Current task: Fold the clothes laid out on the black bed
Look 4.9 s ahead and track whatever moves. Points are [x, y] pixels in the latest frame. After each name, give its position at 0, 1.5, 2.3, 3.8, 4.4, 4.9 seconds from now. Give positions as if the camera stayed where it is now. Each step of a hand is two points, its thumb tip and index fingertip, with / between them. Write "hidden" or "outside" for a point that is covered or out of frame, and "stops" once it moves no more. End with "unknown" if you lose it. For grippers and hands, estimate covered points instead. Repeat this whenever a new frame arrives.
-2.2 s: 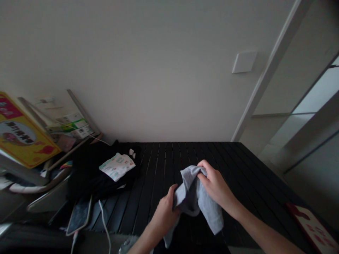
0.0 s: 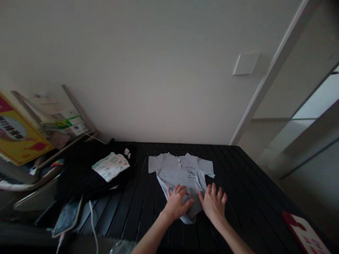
gray short-sleeved shirt: [182, 182] [181, 198] [182, 197] [189, 197] [194, 201] [186, 200]
left hand: [190, 200]/[189, 195] [174, 218]/[171, 201] [160, 175]/[157, 169] [191, 181]/[188, 169] [191, 180]/[184, 166] [179, 175]/[175, 165]
right hand: [201, 192]/[208, 186] [197, 212]/[196, 196] [192, 185]/[194, 173] [200, 201]/[204, 187] [202, 171]/[207, 166] [182, 166]/[178, 163]

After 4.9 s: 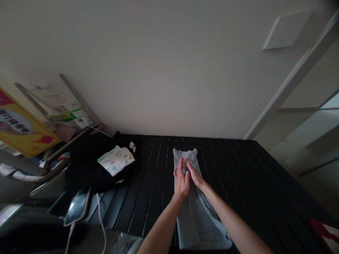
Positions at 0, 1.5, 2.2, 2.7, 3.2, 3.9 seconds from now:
gray short-sleeved shirt: [194, 199] [191, 211] [187, 187] [188, 190] [205, 202] [266, 175]
left hand: [187, 173]/[182, 161] outside/[192, 248] [185, 182]/[185, 171] [175, 185]/[172, 173] [204, 199]/[197, 179] [208, 187]/[207, 170]
right hand: [189, 163]/[185, 158] [222, 249]/[208, 235] [187, 176]/[189, 166] [199, 182]/[203, 176] [220, 191]/[216, 184] [247, 181]/[254, 173]

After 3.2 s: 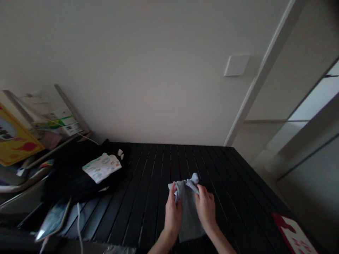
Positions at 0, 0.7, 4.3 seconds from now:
gray short-sleeved shirt: [188, 207] [240, 179] [240, 179]
white patterned baby shirt: [102, 167] [102, 167] [167, 205]
left hand: [183, 201]/[178, 182] [190, 190]/[189, 175] [157, 194]/[159, 194]
right hand: [198, 193]/[196, 187] [223, 184]/[230, 177] [179, 206]/[178, 206]

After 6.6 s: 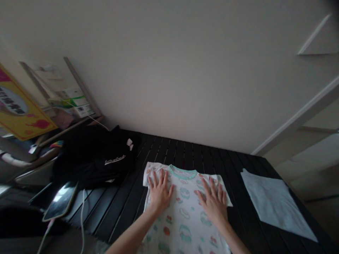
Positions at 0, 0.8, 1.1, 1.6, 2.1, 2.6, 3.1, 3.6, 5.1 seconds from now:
white patterned baby shirt: [185, 210] [187, 201] [185, 204] [195, 207] [197, 203] [192, 199] [193, 200] [185, 203] [191, 214]
left hand: [172, 186]/[167, 172] [156, 166]/[156, 160] [155, 167]/[157, 161] [182, 160]/[181, 153] [196, 186]/[193, 172] outside/[225, 228] outside/[225, 240] outside/[187, 229] [186, 204]/[190, 199]
right hand: [199, 192]/[203, 180] [154, 243]/[151, 213] outside/[139, 231] outside/[171, 241] unknown

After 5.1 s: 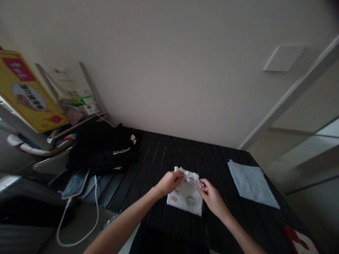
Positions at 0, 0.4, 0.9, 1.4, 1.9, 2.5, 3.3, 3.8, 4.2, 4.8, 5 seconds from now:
white patterned baby shirt: [186, 192] [185, 187] [185, 187] [191, 189] [247, 176] [254, 186] stops
black T-shirt with white lettering: [117, 152] [117, 152] [117, 152] [117, 152] [117, 152] [117, 152] [117, 154] [165, 173] [172, 174] [172, 184] [169, 186]
left hand: [182, 178]/[185, 176] [184, 185]/[185, 172] [171, 184]/[170, 180] [185, 187]/[185, 188] [244, 175]/[243, 174] [203, 182]/[200, 172] [127, 160]/[130, 157] [157, 156]/[158, 157] [170, 181]/[170, 170] [155, 161]/[155, 160] [145, 162]/[143, 156]
right hand: [197, 188]/[196, 182] [188, 188]/[190, 177] [200, 191]/[202, 189] [205, 188]/[204, 189] [265, 173]/[267, 174] [224, 190]/[226, 181] [191, 189]/[193, 179] [193, 188]/[198, 181] [193, 188]/[195, 180] [191, 189]/[192, 181] [191, 189]/[193, 183]

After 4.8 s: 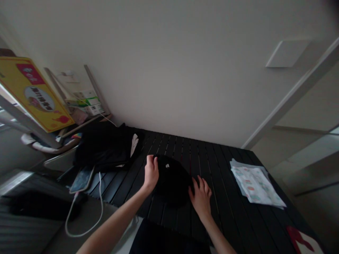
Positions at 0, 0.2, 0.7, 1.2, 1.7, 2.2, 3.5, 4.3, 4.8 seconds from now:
black T-shirt with white lettering: [173, 181] [170, 184] [171, 185] [177, 184] [187, 190] [188, 214] [180, 184] [181, 184] [190, 186]
left hand: [155, 159]/[156, 158] [146, 160]/[145, 154] [181, 185]/[183, 181] [186, 172]/[186, 178] [170, 168]/[174, 166] [150, 177]/[152, 181] [164, 166]/[164, 159] [164, 154]/[163, 152] [184, 173]/[184, 164]
right hand: [191, 187]/[193, 179] [191, 187]/[193, 181] [192, 188]/[191, 185] [192, 192]/[192, 184] [210, 196]/[207, 192] [247, 203]/[235, 197] [191, 182]/[195, 172] stops

